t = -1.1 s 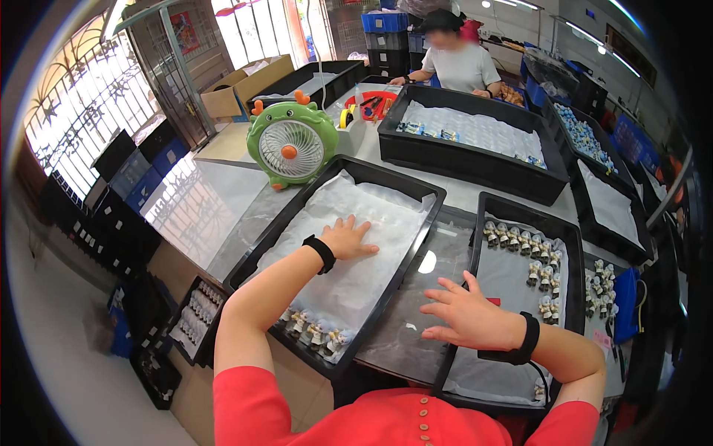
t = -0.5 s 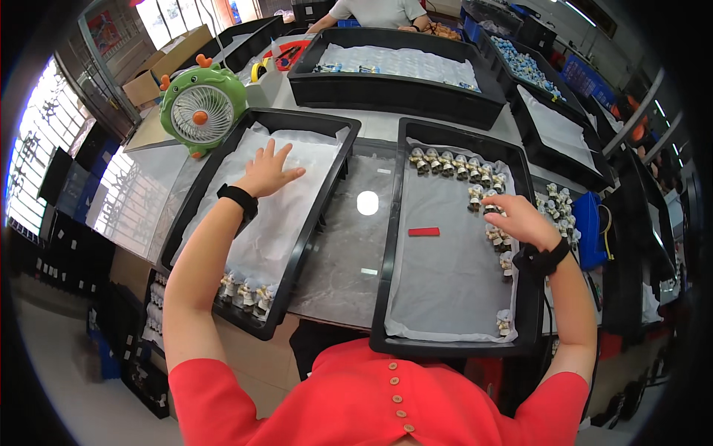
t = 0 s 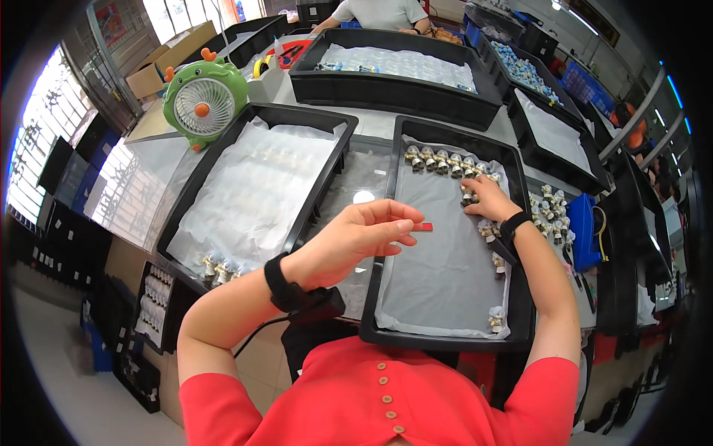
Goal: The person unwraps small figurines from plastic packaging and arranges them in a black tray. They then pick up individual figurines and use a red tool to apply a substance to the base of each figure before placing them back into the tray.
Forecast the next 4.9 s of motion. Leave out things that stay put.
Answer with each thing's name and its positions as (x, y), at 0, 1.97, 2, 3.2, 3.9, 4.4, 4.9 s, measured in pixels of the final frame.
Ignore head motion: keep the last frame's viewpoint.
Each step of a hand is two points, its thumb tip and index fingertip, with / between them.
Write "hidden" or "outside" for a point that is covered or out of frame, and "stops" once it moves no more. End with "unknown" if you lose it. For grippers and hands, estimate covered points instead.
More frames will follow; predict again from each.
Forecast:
white-haired figurine: (469, 195) (441, 212) (441, 212) (426, 215) (419, 225) (421, 222) (344, 196)
left hand: (407, 220)/(420, 217) (430, 276)/(430, 263) (429, 277)/(429, 264) (412, 209)/(421, 204) (422, 222)/(428, 194) (410, 204)/(436, 195) (374, 204)/(379, 182)
right hand: (469, 211)/(463, 181) (431, 254)/(436, 187) (432, 254)/(437, 187) (424, 247)/(432, 185) (417, 267)/(434, 187) (419, 261)/(424, 200) (440, 246)/(448, 185)

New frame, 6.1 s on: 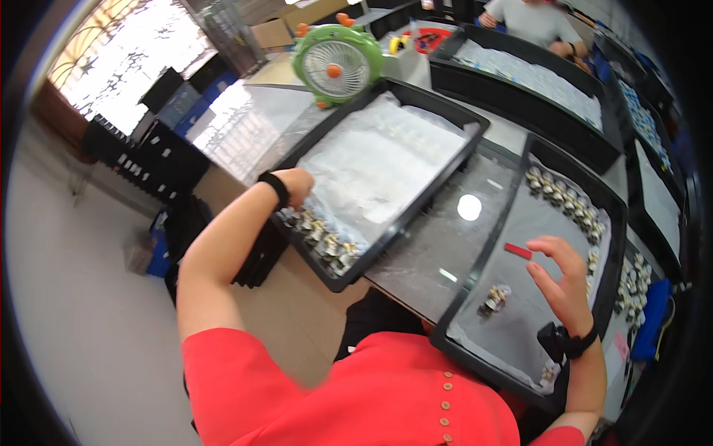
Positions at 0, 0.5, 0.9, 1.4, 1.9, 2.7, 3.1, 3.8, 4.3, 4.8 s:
white-haired figurine: (495, 300) (494, 298) (536, 251) (529, 246) (532, 243) (546, 236) (542, 236) (539, 239) (540, 234) (535, 237)
white liner sheet: (373, 169) (373, 169) (373, 169) (373, 169) (373, 169) (373, 169) (378, 156) (362, 161) (371, 168) (327, 173)
left hand: (295, 212)/(294, 203) (498, 244)/(504, 219) (522, 228)/(527, 226) (525, 238)/(540, 232) (530, 236)/(545, 229) (501, 198)/(514, 182) (407, 208)/(392, 186) (460, 156)/(451, 134) (454, 144)/(463, 144) (323, 96)/(330, 95)
right hand: (533, 269)/(534, 248) (490, 320)/(498, 281) (524, 279)/(540, 221) (523, 271)/(543, 215) (525, 271)/(551, 211) (536, 265)/(566, 208) (536, 263)/(563, 205) (537, 263)/(556, 209) (538, 260)/(558, 208) (533, 264)/(551, 210)

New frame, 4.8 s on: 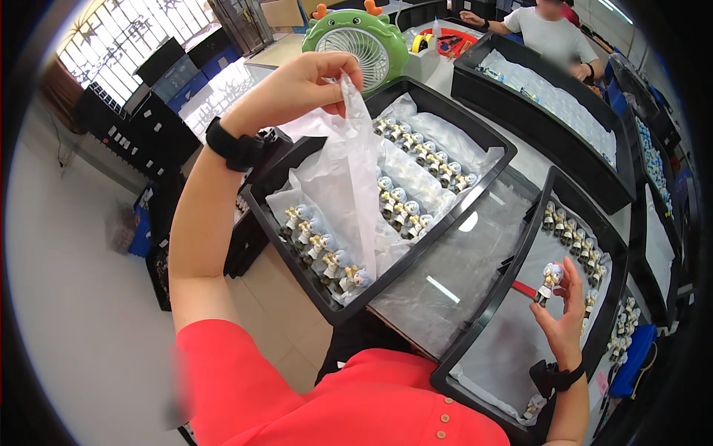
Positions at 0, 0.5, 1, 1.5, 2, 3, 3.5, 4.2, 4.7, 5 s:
white-haired figurine: (548, 283) (546, 285) (543, 288) (545, 291) (542, 290) (535, 293) (540, 291) (308, 177) (292, 200) (291, 200)
white liner sheet: (340, 184) (371, 179) (370, 178) (392, 178) stops
left hand: (350, 93)/(358, 93) (445, 128)/(454, 129) (477, 142)/(495, 133) (535, 307)/(539, 267) (540, 290)/(549, 266) (541, 267)/(559, 280) (548, 280)/(559, 268) (316, 193)/(319, 177) (296, 204)/(304, 188) (292, 205)/(304, 186)
right hand: (539, 306)/(567, 257) (534, 307)/(565, 257) (530, 312)/(565, 260) (528, 314)/(567, 269) (525, 315)/(567, 268) (515, 322)/(567, 267) (525, 320)/(555, 271) (544, 304)/(558, 271) (538, 302)/(543, 282) (537, 302)/(539, 286)

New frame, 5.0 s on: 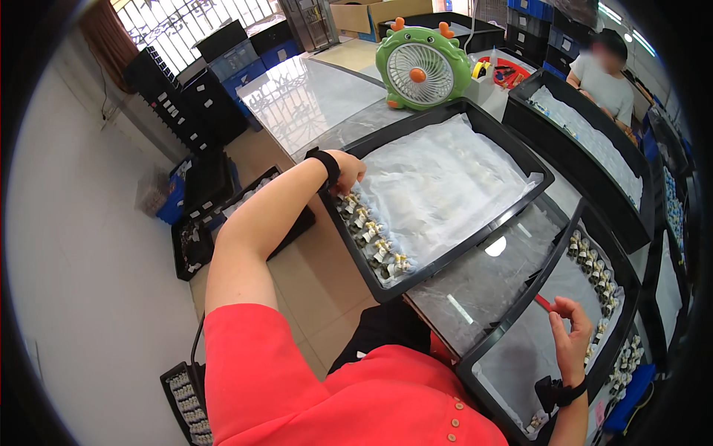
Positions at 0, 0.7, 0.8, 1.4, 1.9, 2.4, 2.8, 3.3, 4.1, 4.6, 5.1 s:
white-haired figurine: hidden hidden hidden hidden (579, 337) (577, 328) (579, 305) (573, 302) (573, 302) (571, 302) (564, 306)
left hand: (343, 195)/(355, 180) (347, 197)/(358, 187) (348, 193)/(357, 185) (335, 180)/(333, 178) (331, 170)/(328, 168) (554, 272)/(563, 249) (570, 324)/(579, 292) (564, 307)/(573, 283) (561, 296)/(572, 278) (561, 295)/(569, 281) (561, 316)/(569, 291)
right hand: (554, 315)/(558, 300) (551, 317)/(553, 304) (551, 317)/(553, 304) (556, 312)/(559, 301) (574, 354)/(585, 330) (571, 334)/(578, 314) (561, 316)/(584, 292) (543, 326)/(580, 284) (541, 319)/(580, 282) (541, 324)/(579, 283) (539, 324)/(569, 294)

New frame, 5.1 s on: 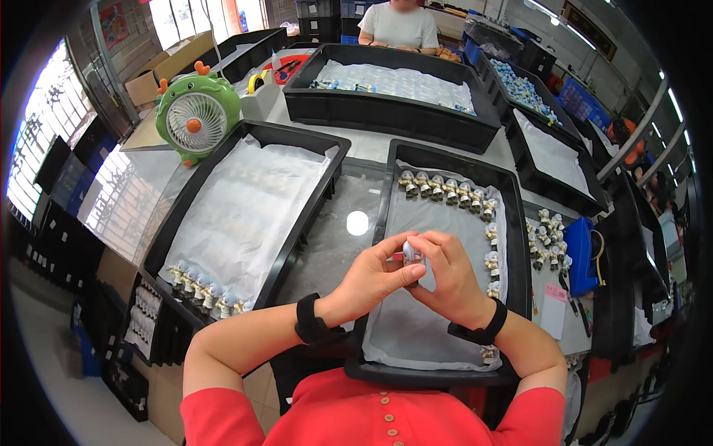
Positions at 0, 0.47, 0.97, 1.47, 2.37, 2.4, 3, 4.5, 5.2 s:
white-haired figurine: (412, 258) (409, 264) (407, 262) (406, 257) (164, 267) (165, 268) (165, 274) (167, 265) (167, 265)
white-haired figurine: (491, 263) (491, 263) (491, 263) (491, 263) hidden hidden hidden (476, 289) (417, 251)
left hand: (420, 265)/(420, 235) (402, 256)/(420, 227) (405, 246)/(426, 232) (398, 236)/(425, 232) (171, 253)/(172, 240) (172, 255)/(172, 242) (170, 257)/(175, 250) (429, 280)/(433, 257) (418, 259)/(419, 221)
right hand: (410, 281)/(414, 241) (400, 299)/(425, 225) (404, 292)/(423, 223) (405, 289)/(422, 220) (435, 259)/(446, 203) (435, 259)/(446, 204) (434, 260)/(436, 217) (478, 300)/(468, 268) (414, 275)/(428, 215)

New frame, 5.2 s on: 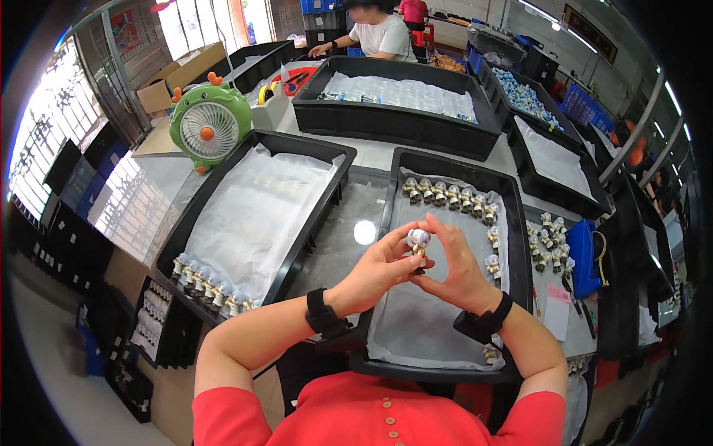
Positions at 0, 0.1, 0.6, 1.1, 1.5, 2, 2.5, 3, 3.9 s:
left hand: (421, 258)/(422, 224) (423, 259)/(424, 224) (422, 256)/(424, 225) (413, 250)/(419, 223) (409, 249)/(418, 224) (406, 243)/(417, 226) (406, 244)/(417, 232) (411, 249)/(412, 234) (397, 254)/(402, 243)
right hand: (418, 275)/(429, 215) (417, 275)/(432, 214) (416, 273)/(435, 213) (415, 276)/(437, 211) (417, 278)/(437, 210) (417, 279)/(438, 207) (419, 280)/(441, 207) (420, 281)/(432, 210) (511, 297)/(516, 289)

